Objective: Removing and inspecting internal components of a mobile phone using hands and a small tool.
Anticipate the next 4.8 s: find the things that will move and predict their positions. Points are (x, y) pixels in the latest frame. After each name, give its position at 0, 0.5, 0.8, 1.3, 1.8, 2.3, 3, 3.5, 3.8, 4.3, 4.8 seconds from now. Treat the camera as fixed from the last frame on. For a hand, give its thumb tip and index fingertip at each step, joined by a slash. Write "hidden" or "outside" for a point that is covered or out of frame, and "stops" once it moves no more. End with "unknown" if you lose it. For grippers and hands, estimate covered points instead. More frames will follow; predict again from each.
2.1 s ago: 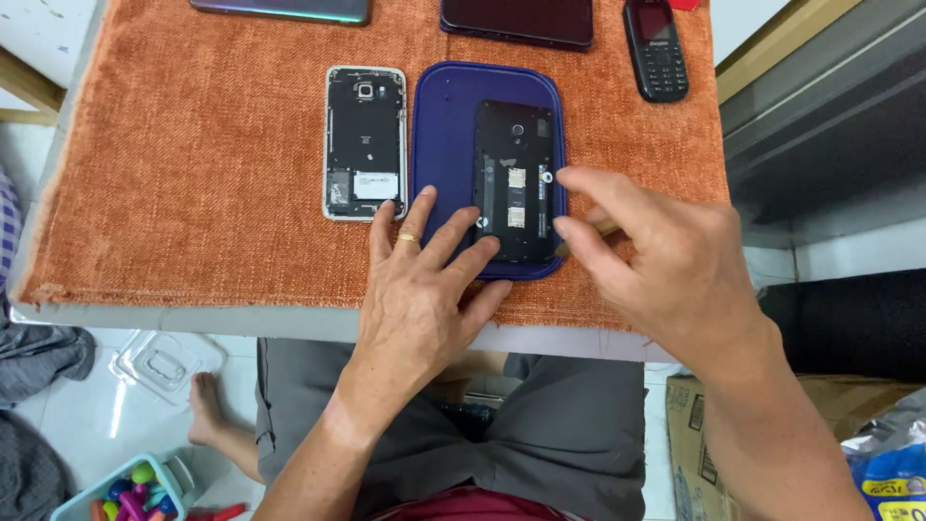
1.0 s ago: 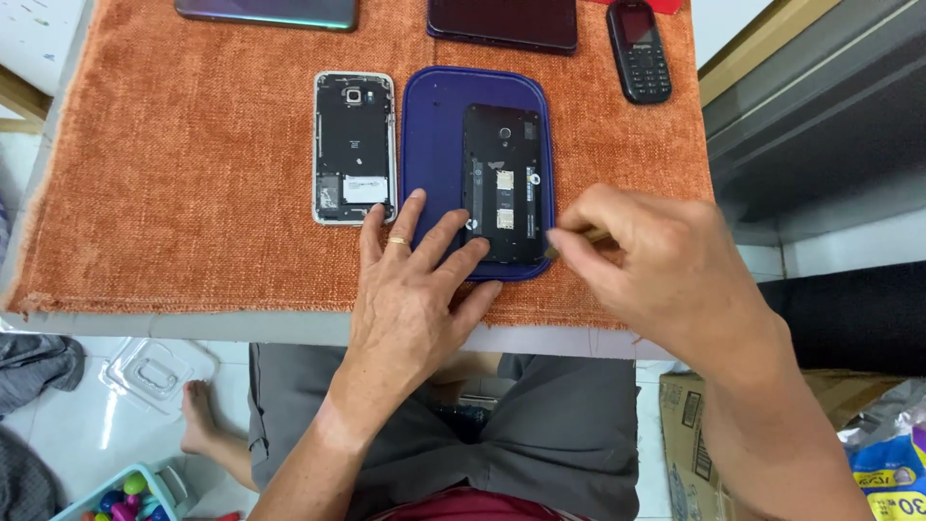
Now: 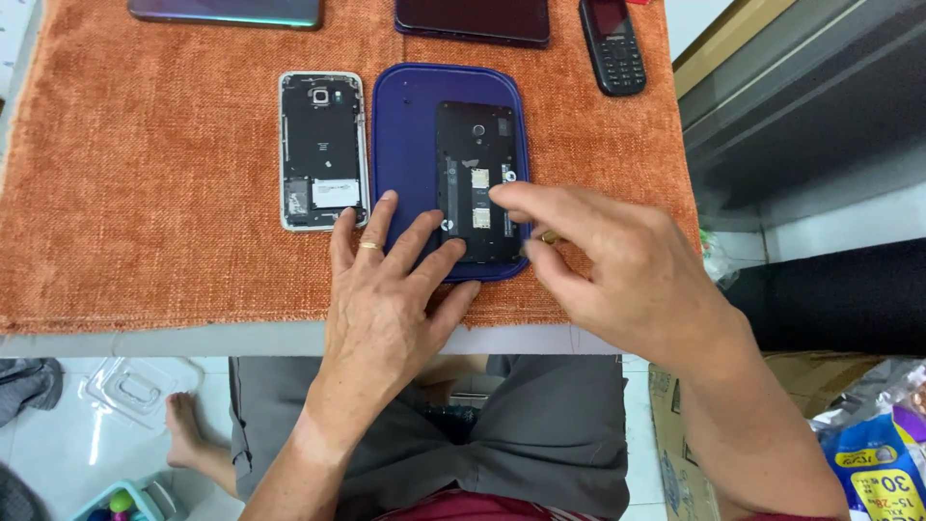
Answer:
small gold screwdriver: (550, 236) (550, 237) (554, 235) (568, 227) (567, 226) (579, 224) (495, 52) (580, 86) (610, 102) (594, 104) (519, 89)
left hand: (472, 286)/(458, 246) (472, 288)/(457, 245) (473, 286)/(459, 246) (473, 289)/(459, 246) (471, 287)/(460, 244) (470, 291)/(459, 246) (416, 117)/(419, 94) outside (414, 88)/(411, 97) (476, 356)/(462, 367) (516, 323)/(533, 296)
right hand: (542, 248)/(504, 191) (543, 246)/(509, 188) (549, 249)/(514, 188) (544, 225)/(526, 174) (543, 237)/(528, 165) (565, 230)/(551, 158) (482, 54)/outside (590, 31)/outside (605, 62)/(608, 46) (584, 104)/(581, 26) (487, 79)/(476, 16)

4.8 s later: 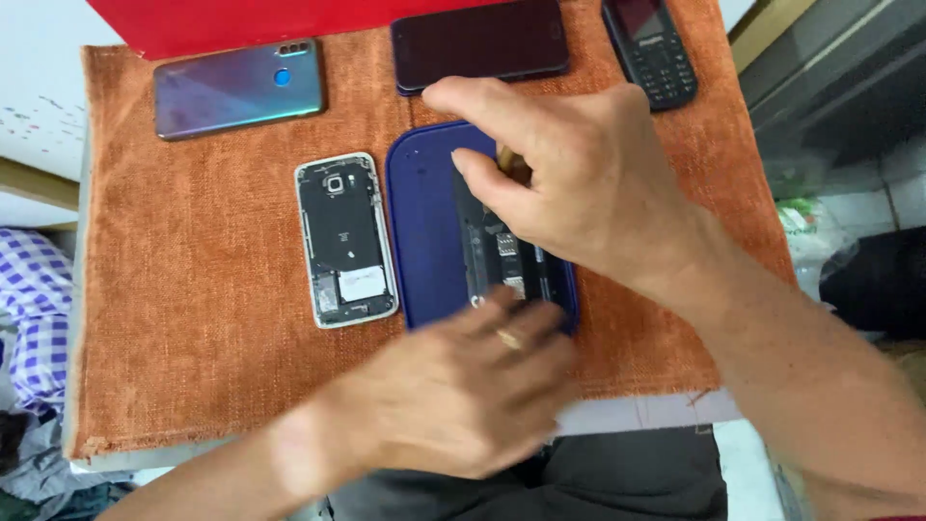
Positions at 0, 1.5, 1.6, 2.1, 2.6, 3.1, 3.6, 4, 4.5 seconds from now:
small gold screwdriver: (509, 156) (493, 187) hidden hidden hidden (462, 173) (457, 174) (453, 176) (449, 177)
left hand: (547, 413)/(564, 379) (621, 367)/(597, 299) (615, 356)/(597, 298) (608, 349)/(589, 306) (598, 346)/(590, 307) (611, 359)/(594, 299) (601, 354)/(592, 314) (594, 354)/(599, 316) (592, 350)/(593, 306)
right hand: (473, 148)/(440, 96) (452, 173)/(436, 136) (436, 180)/(406, 153) (445, 199)/(367, 172) (462, 208)/(373, 166) (437, 178)/(398, 124) (447, 194)/(379, 142) (438, 186)/(384, 154) (441, 185)/(396, 153)

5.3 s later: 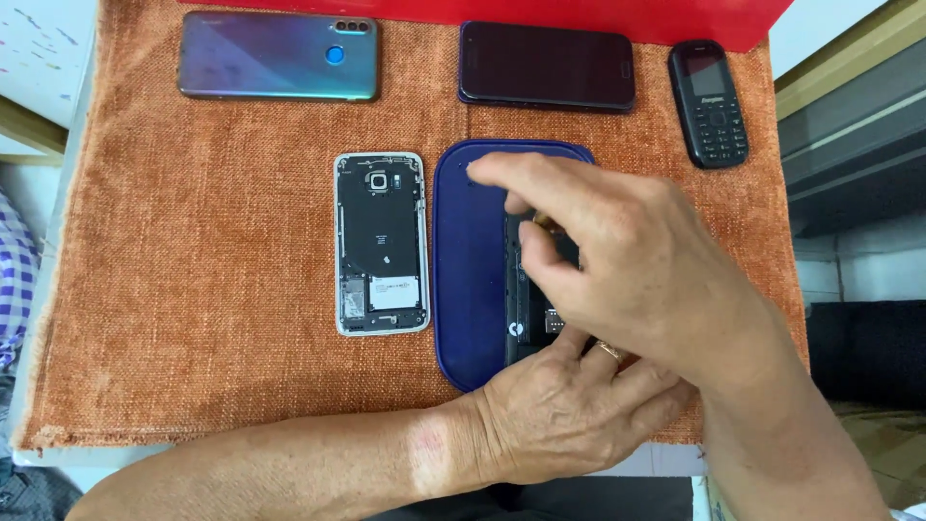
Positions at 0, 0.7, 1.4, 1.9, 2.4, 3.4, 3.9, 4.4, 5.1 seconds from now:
small gold screwdriver: (544, 221) (550, 219) (560, 208) hidden hidden hidden hidden (529, 193) hidden
left hand: (647, 394)/(696, 366) (622, 399)/(641, 361) (622, 400)/(643, 355) (531, 372)/(515, 337) (531, 378)/(515, 341) (514, 377)/(504, 341) (524, 380)/(511, 345) (533, 401)/(525, 341) (530, 394)/(522, 342)
right hand: (537, 229)/(482, 171) (522, 219)/(497, 164) (536, 199)/(503, 150) (526, 188)/(491, 134) (542, 165)/(504, 129) (526, 179)/(510, 161) (530, 190)/(496, 145) (501, 186)/(488, 136) (523, 176)/(492, 148)

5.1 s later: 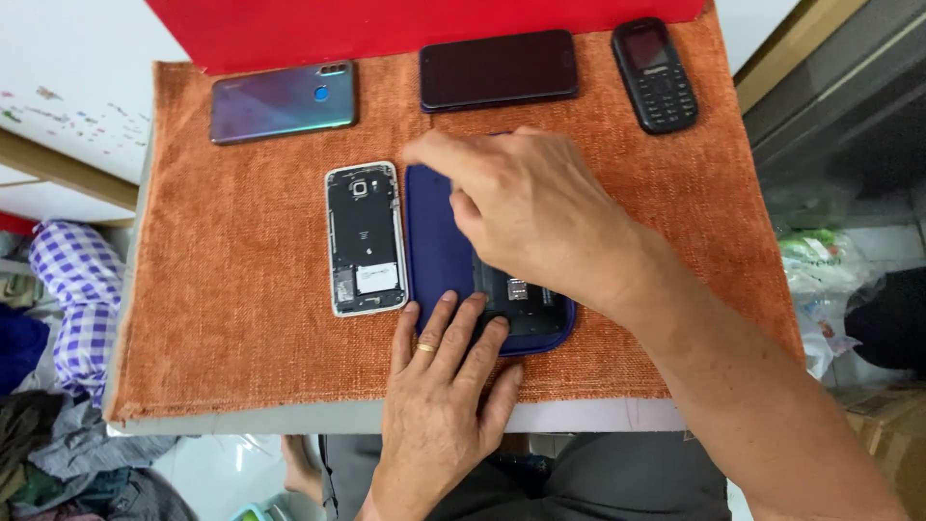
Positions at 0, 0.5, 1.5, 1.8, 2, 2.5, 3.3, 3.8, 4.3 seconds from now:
left hand: (517, 371)/(503, 323) (514, 368)/(498, 321) (507, 366)/(493, 321) (508, 367)/(494, 321) (509, 367)/(493, 321) (509, 364)/(493, 321) (534, 385)/(504, 334) (530, 377)/(504, 331) (516, 369)/(507, 332)
right hand: (463, 176)/(422, 157) (449, 183)/(415, 165) (448, 168)/(428, 151) (447, 177)/(429, 155) (462, 203)/(392, 163) (454, 174)/(429, 158) (456, 190)/(437, 142) (471, 203)/(413, 171) (452, 182)/(419, 163)

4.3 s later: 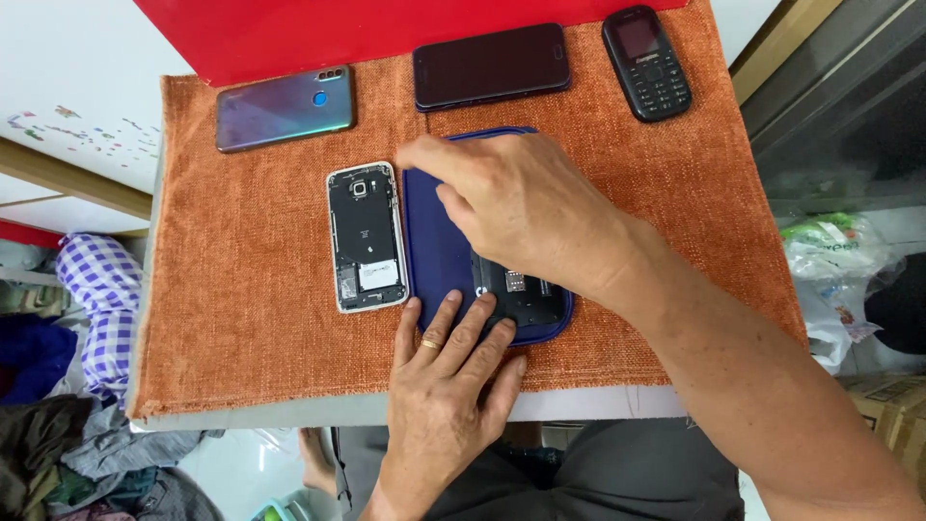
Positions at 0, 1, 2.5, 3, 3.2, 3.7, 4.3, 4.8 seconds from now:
left hand: (520, 362)/(510, 325) (518, 360)/(509, 327) (517, 362)/(508, 326) (520, 362)/(508, 325) (522, 363)/(512, 321) (511, 344)/(494, 297) (529, 376)/(513, 327) (537, 389)/(512, 332)
right hand: (447, 179)/(413, 162) (454, 179)/(429, 162) (455, 177)/(446, 172) (468, 191)/(415, 162) (472, 197)/(409, 159) (449, 191)/(418, 153) (461, 199)/(401, 165) (448, 185)/(417, 157)

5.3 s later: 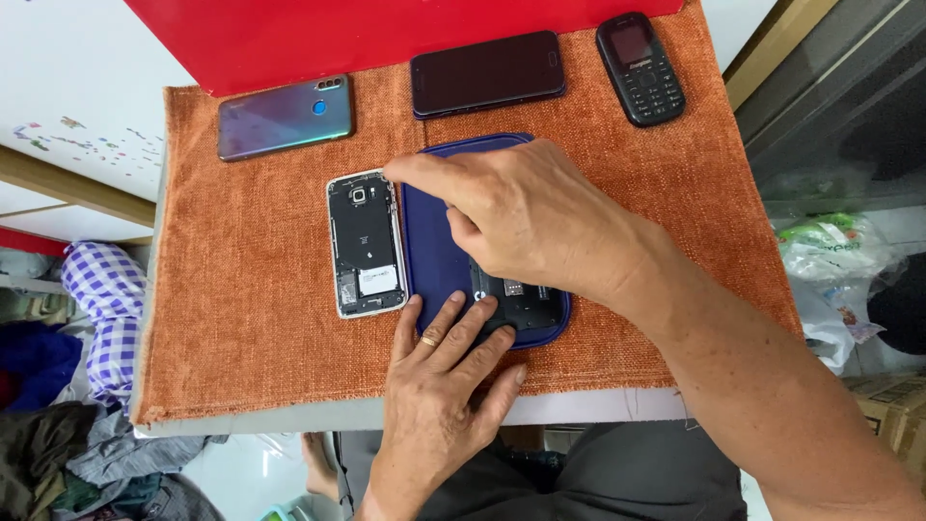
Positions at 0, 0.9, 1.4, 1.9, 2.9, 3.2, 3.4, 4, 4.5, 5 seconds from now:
right hand: (467, 197)/(396, 164) (443, 192)/(428, 149) (453, 196)/(412, 167) (444, 186)/(437, 153) (442, 183)/(429, 158) (441, 182)/(425, 159) (457, 191)/(403, 162) (456, 189)/(395, 155) (449, 187)/(421, 159) (455, 187)/(405, 162)

